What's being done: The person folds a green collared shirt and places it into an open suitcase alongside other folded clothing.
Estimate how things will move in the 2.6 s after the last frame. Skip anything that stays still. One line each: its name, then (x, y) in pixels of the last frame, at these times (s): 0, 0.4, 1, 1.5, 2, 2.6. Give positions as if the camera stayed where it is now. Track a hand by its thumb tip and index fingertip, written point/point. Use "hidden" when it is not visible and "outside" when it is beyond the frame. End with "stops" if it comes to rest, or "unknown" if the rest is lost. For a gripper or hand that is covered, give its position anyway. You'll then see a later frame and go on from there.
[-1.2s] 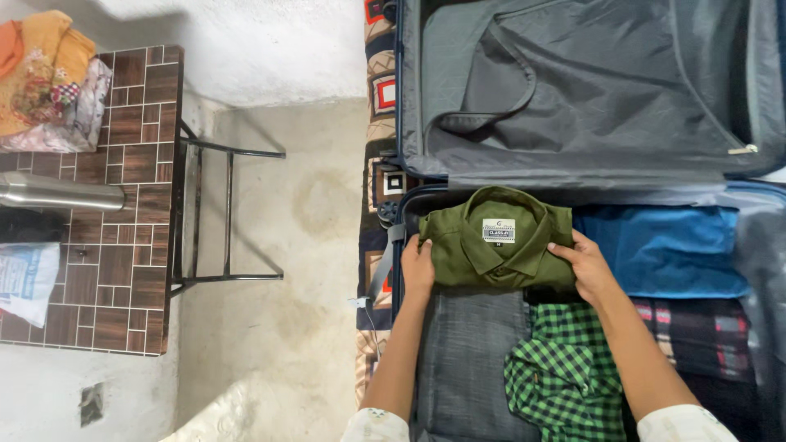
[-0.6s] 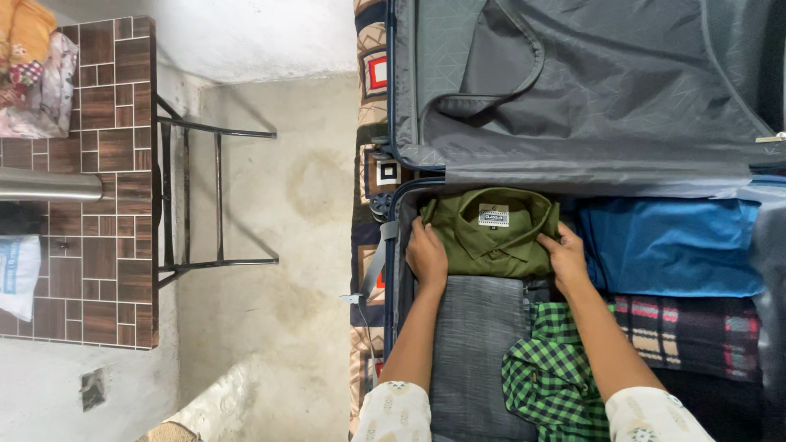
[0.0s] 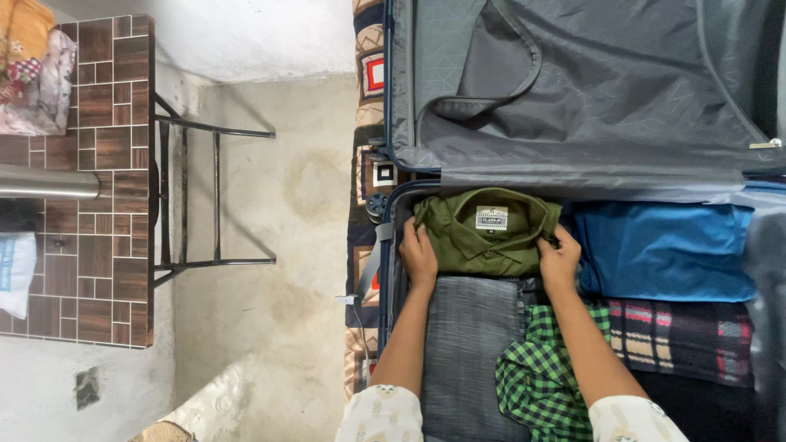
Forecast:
left hand: (420, 227)/(415, 217) (422, 225)/(416, 214) (424, 230)/(414, 222) (460, 291)/(457, 269) (455, 298)/(450, 285) (461, 244)/(452, 220)
right hand: (538, 239)/(540, 221) (538, 237)/(543, 220) (533, 243)/(543, 224) (496, 286)/(519, 274) (500, 305)/(508, 282) (506, 257)/(518, 231)

